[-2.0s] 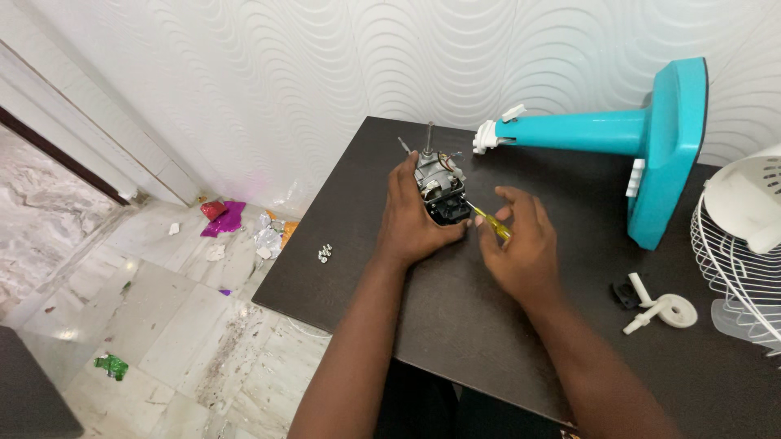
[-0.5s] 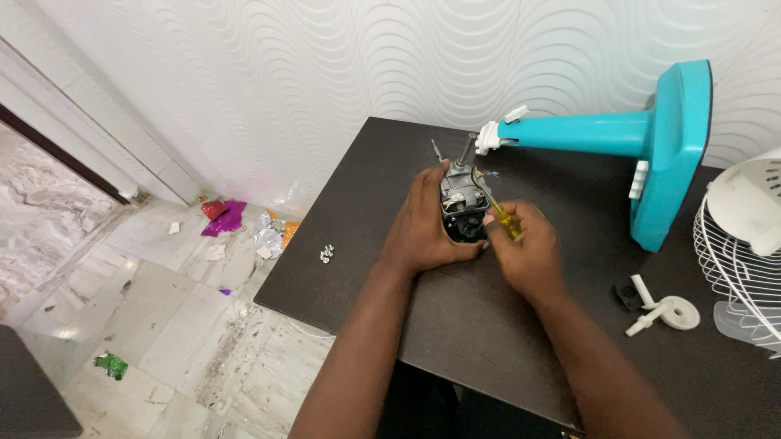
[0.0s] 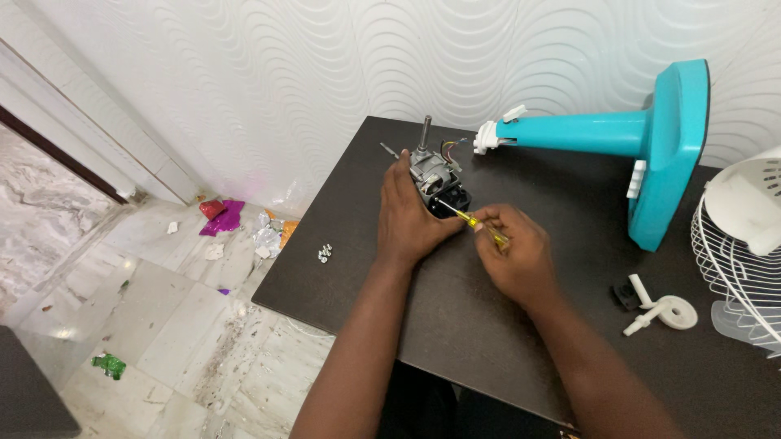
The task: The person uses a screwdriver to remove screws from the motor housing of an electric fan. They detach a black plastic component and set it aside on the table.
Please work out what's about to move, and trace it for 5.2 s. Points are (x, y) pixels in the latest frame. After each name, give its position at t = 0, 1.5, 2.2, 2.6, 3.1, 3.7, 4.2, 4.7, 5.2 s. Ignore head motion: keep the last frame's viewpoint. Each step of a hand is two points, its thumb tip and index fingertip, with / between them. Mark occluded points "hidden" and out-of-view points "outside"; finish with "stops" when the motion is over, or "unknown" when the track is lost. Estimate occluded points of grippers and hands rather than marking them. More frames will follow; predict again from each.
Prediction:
right hand: (479, 229)/(479, 214) (473, 231)/(470, 222) (475, 218)/(489, 246) (466, 226)/(482, 223) (475, 217)/(486, 223) (467, 230)/(475, 207) (473, 234)/(473, 201) (463, 229)/(468, 207) (462, 230)/(473, 201)

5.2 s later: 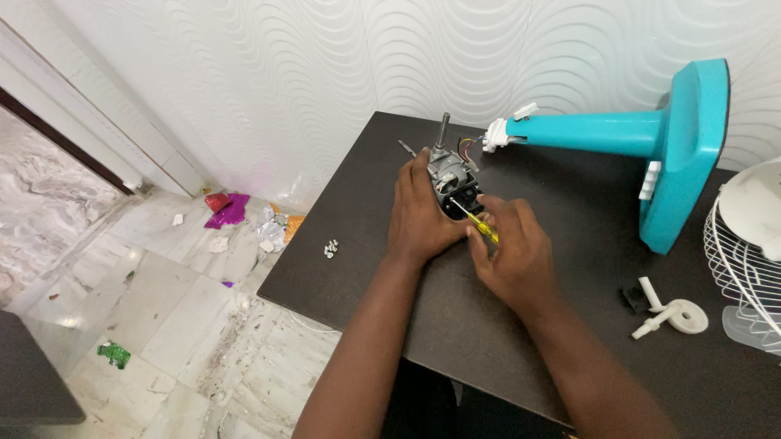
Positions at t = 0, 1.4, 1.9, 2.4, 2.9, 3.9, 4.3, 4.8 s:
gray fan motor with black gearbox: (453, 180) (453, 181) (452, 182) (452, 182) (475, 191) (475, 191) (475, 191) (469, 188)
left hand: (485, 219)/(422, 148) (484, 219)/(421, 148) (489, 218)/(421, 148) (481, 221)/(423, 148) (480, 219)/(449, 155) (478, 214)/(451, 155) (481, 218)/(452, 156) (487, 218)/(441, 151)
right hand: (470, 229)/(482, 200) (476, 230)/(479, 200) (484, 217)/(486, 203) (475, 228)/(485, 206) (473, 230)/(478, 215) (473, 230)/(481, 217) stops

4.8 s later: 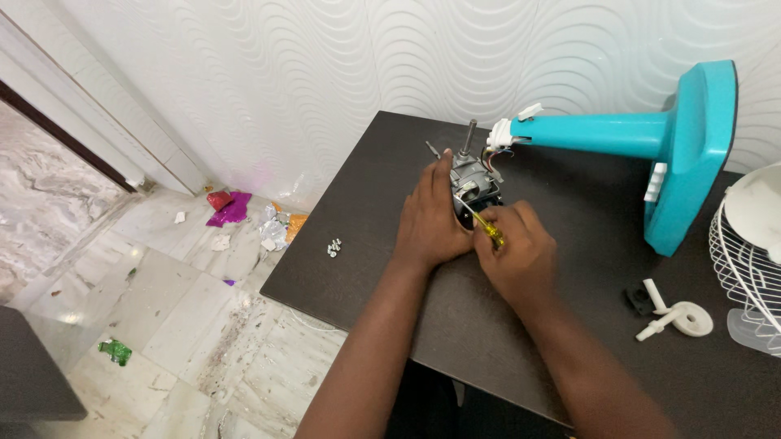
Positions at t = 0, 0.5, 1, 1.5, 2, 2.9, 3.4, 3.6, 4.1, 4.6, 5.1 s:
yellow-handled screwdriver: (482, 222) (503, 211) (508, 209) (508, 210) (500, 215) (491, 218) (490, 219) (487, 220) (463, 242) stops
left hand: (490, 217)/(444, 150) (496, 222)/(443, 148) (491, 224)/(466, 167) (480, 208)/(485, 206) (456, 216)/(456, 210) (376, 257)/(366, 251) (357, 257)/(352, 258) (336, 268)/(332, 263) (330, 265)/(325, 259) (332, 263)/(321, 257) (329, 262)/(323, 264)
right hand: (480, 226)/(488, 213) (489, 213)/(499, 210) (492, 209)/(497, 208) (491, 210)/(496, 210) (486, 215)/(491, 213) (478, 222)/(485, 221) (478, 225)/(484, 223) (476, 226)/(482, 222) (453, 246)/(461, 234) (455, 249)/(464, 238) (456, 252)/(464, 240)

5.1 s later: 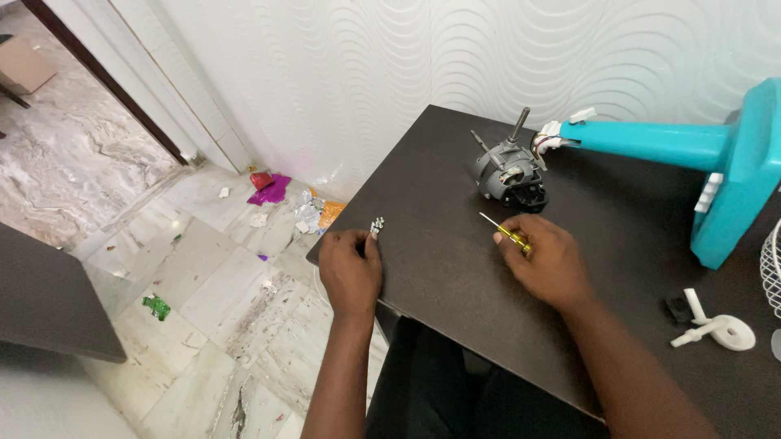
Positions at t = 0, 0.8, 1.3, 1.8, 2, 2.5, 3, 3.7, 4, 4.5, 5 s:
yellow-handled screwdriver: (506, 233) (521, 223) (548, 213) (533, 223) (532, 220) (533, 219) stops
left hand: (371, 236)/(366, 237) (372, 239)/(365, 241) (462, 222)/(449, 207) (505, 203)/(514, 172) (504, 205)/(511, 173) (512, 204)/(510, 175) (507, 199)/(512, 177) (514, 201)/(512, 176) (512, 199)/(514, 177) (514, 199)/(513, 172) (516, 202)/(519, 173)
right hand: (497, 239)/(505, 229) (511, 226)/(519, 219) (546, 217)/(552, 212) (529, 227)/(535, 219) (526, 219)/(535, 212) (531, 219)/(542, 220) (532, 218)/(541, 220) (534, 222)/(542, 221) (536, 222)/(539, 216) (536, 222)/(543, 201) (533, 223)/(552, 193)

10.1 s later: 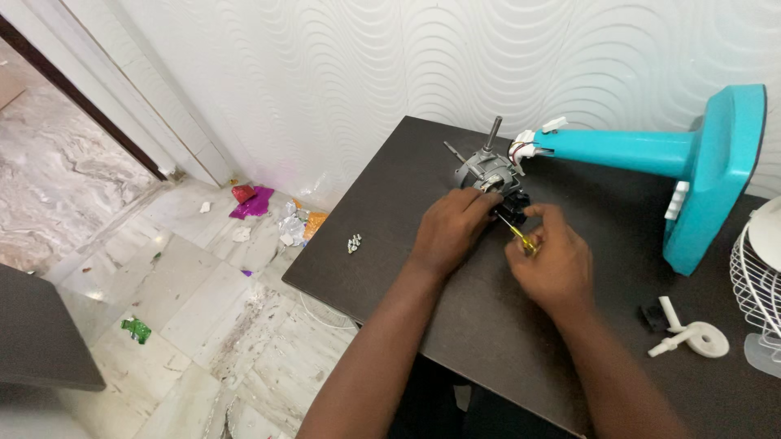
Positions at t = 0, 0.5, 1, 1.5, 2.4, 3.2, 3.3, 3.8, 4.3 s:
yellow-handled screwdriver: (517, 233) (519, 233) (518, 233) (520, 232) (520, 232) (521, 235) (531, 230) (551, 244) (544, 254)
left hand: (493, 218)/(498, 197) (496, 221)/(498, 198) (495, 220)/(498, 196) (500, 228)/(483, 202) (492, 224)/(488, 210) (481, 208)/(472, 212) (478, 206)/(469, 211) (481, 220)/(472, 223) (484, 281)/(475, 249)
right hand: (517, 246)/(533, 216) (518, 246)/(531, 239) (517, 248)/(531, 245) (518, 245)/(531, 238) (515, 244)/(531, 237) (521, 251)/(531, 237) (526, 244)/(538, 232) (545, 255)/(556, 246) (543, 261)/(544, 247)

